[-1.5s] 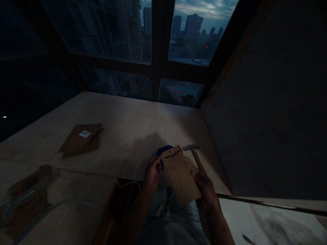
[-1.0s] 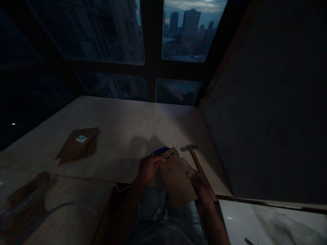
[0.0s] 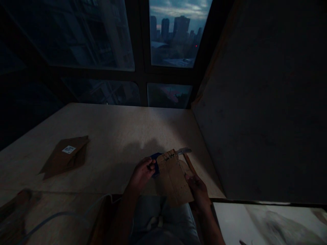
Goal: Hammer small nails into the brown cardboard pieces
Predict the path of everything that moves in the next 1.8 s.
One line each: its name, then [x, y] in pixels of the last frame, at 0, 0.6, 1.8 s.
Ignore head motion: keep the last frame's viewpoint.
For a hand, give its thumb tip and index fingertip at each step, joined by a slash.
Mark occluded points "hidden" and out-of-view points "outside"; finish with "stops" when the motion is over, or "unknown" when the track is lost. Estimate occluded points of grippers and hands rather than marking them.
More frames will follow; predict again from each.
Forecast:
brown cardboard piece studded with nails: [175, 179] [187, 176] [195, 184]
left hand: [152, 161]/[150, 159] [168, 157]/[165, 157] [197, 161]/[197, 160]
right hand: [187, 175]/[184, 173] [200, 175]/[197, 173] [207, 180]/[205, 181]

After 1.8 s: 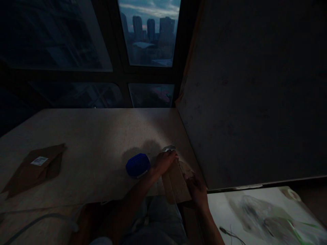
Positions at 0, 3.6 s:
left hand: [178, 158]/[178, 157] [145, 161]/[149, 177]
right hand: [185, 175]/[185, 177] [172, 195]/[168, 199]

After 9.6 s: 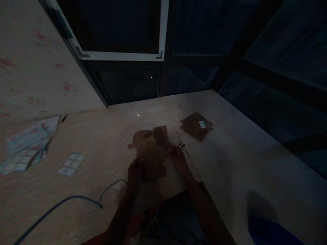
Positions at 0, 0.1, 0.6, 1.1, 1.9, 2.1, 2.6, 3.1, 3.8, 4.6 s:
dark brown cardboard piece: [150, 159] [146, 157] [136, 160] [151, 154] [147, 152] [139, 151] [137, 157] stops
long rectangular brown cardboard piece: [161, 137] [161, 137] [159, 140] [165, 144] [181, 155] [183, 158] [176, 165] [173, 177] [197, 183] [280, 231]
left hand: [145, 159]/[145, 158] [140, 157]/[140, 157] [131, 159]/[130, 161] [146, 157]/[145, 155] [146, 157]/[143, 152] [140, 157]/[136, 151] [166, 165]/[160, 153] [165, 165]/[167, 158] [196, 181]/[192, 175] [287, 232]/[264, 216]
right hand: [167, 149]/[168, 147] [162, 144]/[164, 141] [158, 146]/[159, 142] unknown

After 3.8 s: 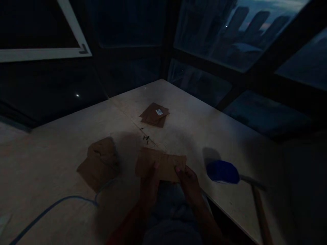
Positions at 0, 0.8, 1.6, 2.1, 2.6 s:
long rectangular brown cardboard piece: [161, 165] [222, 165] [220, 166] [223, 169] [223, 169]
small dark nail: [143, 149] [143, 149] [143, 149] [143, 150] [139, 142]
left hand: [157, 164]/[155, 161] [222, 163]/[212, 161] [188, 155]/[180, 151] [146, 154]/[140, 150] [140, 147]/[143, 143]
right hand: [178, 166]/[173, 167] [245, 176]/[244, 176] [239, 177]/[234, 171] [171, 173]/[167, 169] [157, 156]/[154, 153]

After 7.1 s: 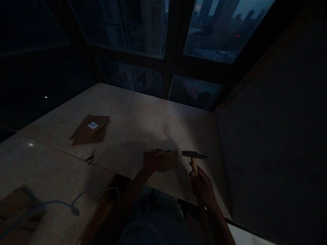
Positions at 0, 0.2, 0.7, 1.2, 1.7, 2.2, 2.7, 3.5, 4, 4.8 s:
hammer with wooden handle: [196, 173] [190, 169] [183, 169] [179, 169] [179, 165] [179, 162] [174, 165] [178, 164] [179, 167] [184, 171]
left hand: [162, 154]/[166, 152] [161, 153]/[164, 150] [160, 153]/[162, 150] [160, 152]/[163, 149] [161, 153]/[163, 149] [161, 154]/[161, 147] [161, 155]/[160, 147] [162, 156]/[161, 146] [150, 153]/[149, 146] [88, 168]/[90, 165]
right hand: [192, 171]/[189, 165] [186, 169]/[183, 161] [179, 168]/[176, 160] [176, 169]/[173, 164] [175, 164]/[171, 157] [174, 162]/[170, 156] [172, 164]/[168, 160] [174, 163]/[170, 156] [175, 165]/[173, 159] [177, 174]/[181, 167]

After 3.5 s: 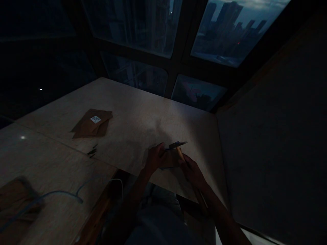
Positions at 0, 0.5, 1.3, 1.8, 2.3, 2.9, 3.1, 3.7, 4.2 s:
hammer with wooden handle: [183, 161] [183, 164] [188, 168] [189, 174] [193, 182] [197, 181] [196, 180] [195, 179] [191, 168]
small dark nail: [92, 156] [92, 156] [86, 159] [112, 154] [162, 151] [173, 150] stops
left hand: [165, 153]/[164, 143] [154, 149]/[154, 142] [89, 162]/[91, 159] [112, 155]/[114, 153] [162, 149]/[164, 148] [170, 151]/[173, 151] [169, 152]/[172, 152] [167, 152]/[171, 147] [167, 153]/[171, 147]
right hand: [179, 160]/[175, 153] [180, 162]/[176, 156] [182, 171]/[184, 165] [184, 173]/[185, 167] [188, 181]/[189, 174] [193, 181]/[191, 175] [193, 181]/[191, 174] [191, 180]/[190, 174] [188, 168]/[184, 161]

